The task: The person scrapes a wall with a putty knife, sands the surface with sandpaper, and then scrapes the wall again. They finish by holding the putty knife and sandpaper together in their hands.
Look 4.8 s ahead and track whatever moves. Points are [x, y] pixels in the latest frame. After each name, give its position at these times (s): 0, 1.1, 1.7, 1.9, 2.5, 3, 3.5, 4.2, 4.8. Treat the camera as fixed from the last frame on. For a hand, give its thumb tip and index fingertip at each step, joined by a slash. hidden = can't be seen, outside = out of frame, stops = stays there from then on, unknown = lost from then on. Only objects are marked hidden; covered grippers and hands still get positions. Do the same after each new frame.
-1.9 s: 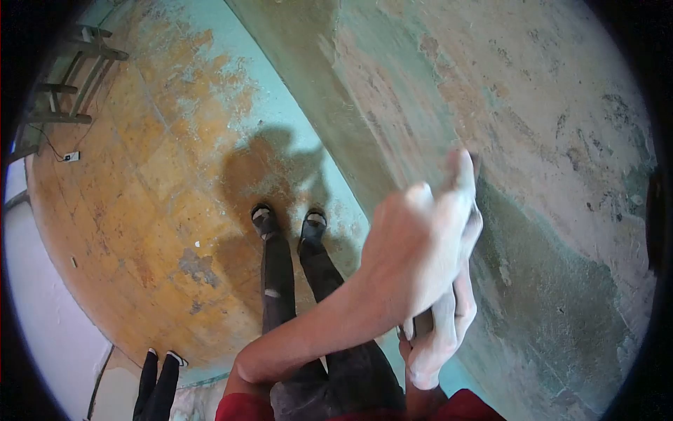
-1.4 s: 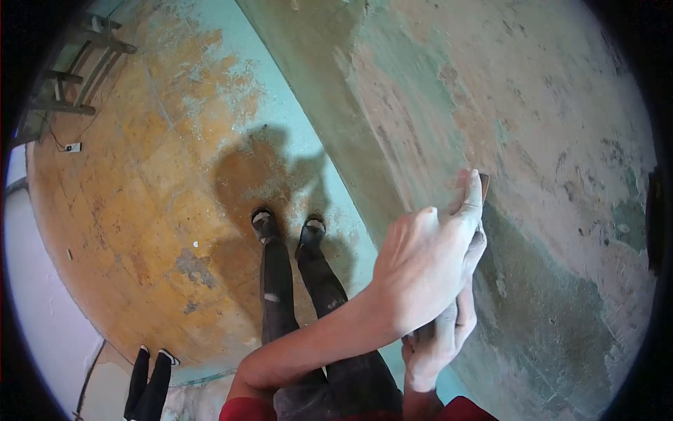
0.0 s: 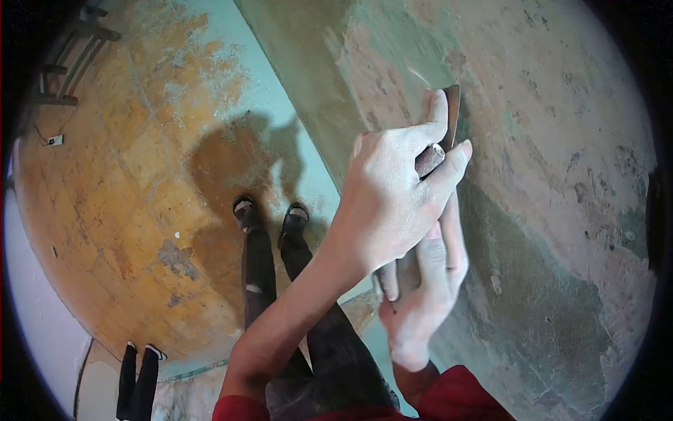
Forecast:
metal putty knife: [433, 189] [451, 224] [343, 248] [346, 280] [348, 291] [354, 289] [356, 289] [360, 286] [369, 296]
folded gray sandpaper: [429, 160] [456, 192] [277, 214] [263, 277] [418, 114] [438, 111] [440, 119] [448, 154] [430, 116]
left hand: [463, 161]/[435, 123] [488, 185]/[457, 134] [268, 182]/[298, 179] [247, 255]/[270, 246] [399, 50]/[402, 50] [421, 58]/[415, 56] [416, 54]/[412, 61] [448, 100]/[441, 116] [425, 64]/[425, 73]
right hand: [435, 220]/[434, 178] [460, 256]/[444, 212] [329, 269]/[350, 231] [338, 303]/[349, 278] [343, 307]/[351, 285] [350, 306]/[355, 285] [354, 301]/[360, 280] [355, 306]/[361, 288] [363, 305]/[368, 284]

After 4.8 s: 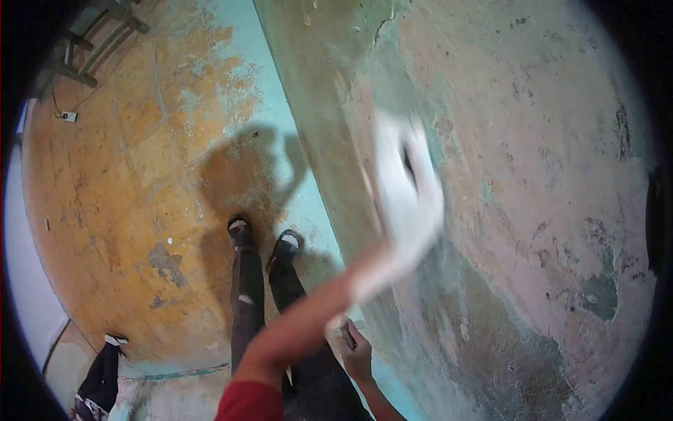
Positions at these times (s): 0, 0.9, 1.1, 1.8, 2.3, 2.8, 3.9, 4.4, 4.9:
metal putty knife: [346, 329] [351, 329] [356, 331] [348, 337] [363, 381] [263, 291] hidden outside [229, 83]
folded gray sandpaper: [414, 177] [383, 112] [417, 207] [255, 199] [155, 367] [94, 295] hidden hidden [207, 128]
left hand: [416, 127]/[416, 136] [373, 71]/[376, 87] [413, 138]/[410, 157] [251, 175]/[247, 174] [140, 353]/[138, 354] [73, 274]/[81, 270] unknown
right hand: [339, 337]/[347, 318] [348, 342]/[354, 326] [348, 338]/[354, 322] [344, 354]/[351, 337] [359, 380]/[358, 372] [270, 315]/[282, 279] unknown

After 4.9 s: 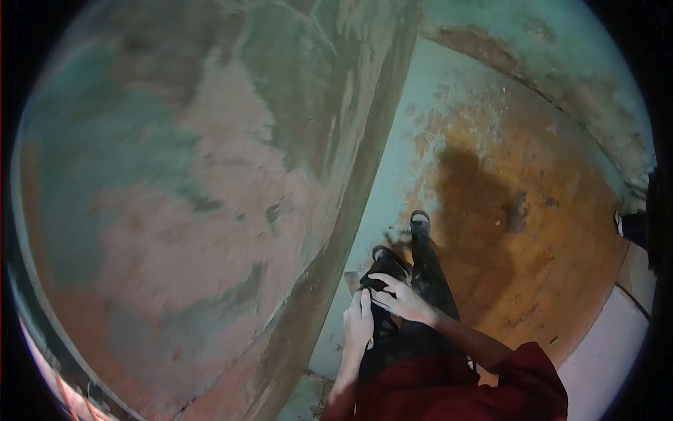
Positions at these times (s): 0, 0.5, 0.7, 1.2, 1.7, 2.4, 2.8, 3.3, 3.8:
metal putty knife: [356, 293] [344, 318] [336, 320] stops
folded gray sandpaper: [371, 287] [364, 171] [349, 169] [341, 213] [349, 161] [346, 176] [349, 174] [333, 229] [357, 159]
left hand: [366, 293]/[367, 298] [352, 317]/[351, 318] [343, 320]/[344, 322] [349, 315]/[350, 317] [344, 314]/[344, 317] [345, 317]/[345, 318] [340, 319]/[341, 321] [344, 316]/[344, 318] [345, 316]/[347, 318]
right hand: [377, 293]/[373, 276] [369, 158]/[369, 154] [356, 152]/[355, 151] [339, 194]/[339, 189] [355, 140]/[362, 126] [345, 172]/[358, 154] [346, 171]/[358, 152] [334, 219]/[343, 196] [361, 156]/[369, 131]

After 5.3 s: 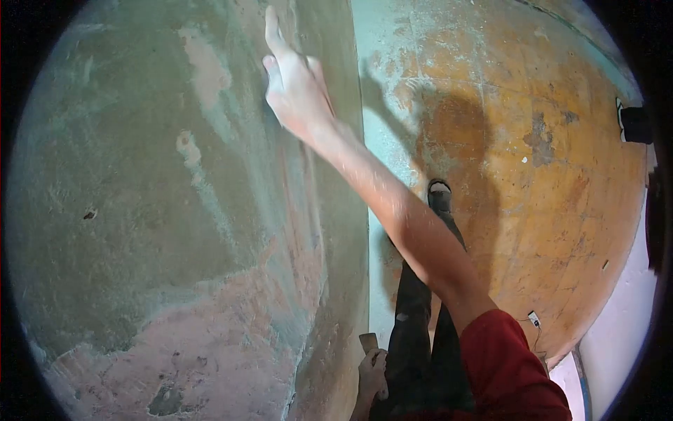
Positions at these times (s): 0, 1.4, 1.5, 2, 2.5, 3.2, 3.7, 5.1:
metal putty knife: [372, 356] [375, 339] [388, 333] [363, 337] [376, 333] [375, 331] [380, 324] [387, 261]
folded gray sandpaper: [280, 89] [386, 315] [392, 317] [379, 336] [386, 326] [384, 326] [392, 320] [400, 244]
left hand: [383, 354]/[387, 356] [371, 330]/[386, 329] [378, 326]/[396, 323] [370, 337]/[383, 341] [385, 331]/[394, 339] [382, 330]/[391, 336] [391, 328]/[395, 330] [409, 272]/[404, 268]
right hand: [285, 102]/[272, 41] [384, 287]/[390, 256] [395, 305]/[395, 280] [395, 350]/[390, 327] [392, 354]/[394, 322] [390, 347]/[388, 322] [400, 338]/[399, 312] [411, 270]/[409, 260]

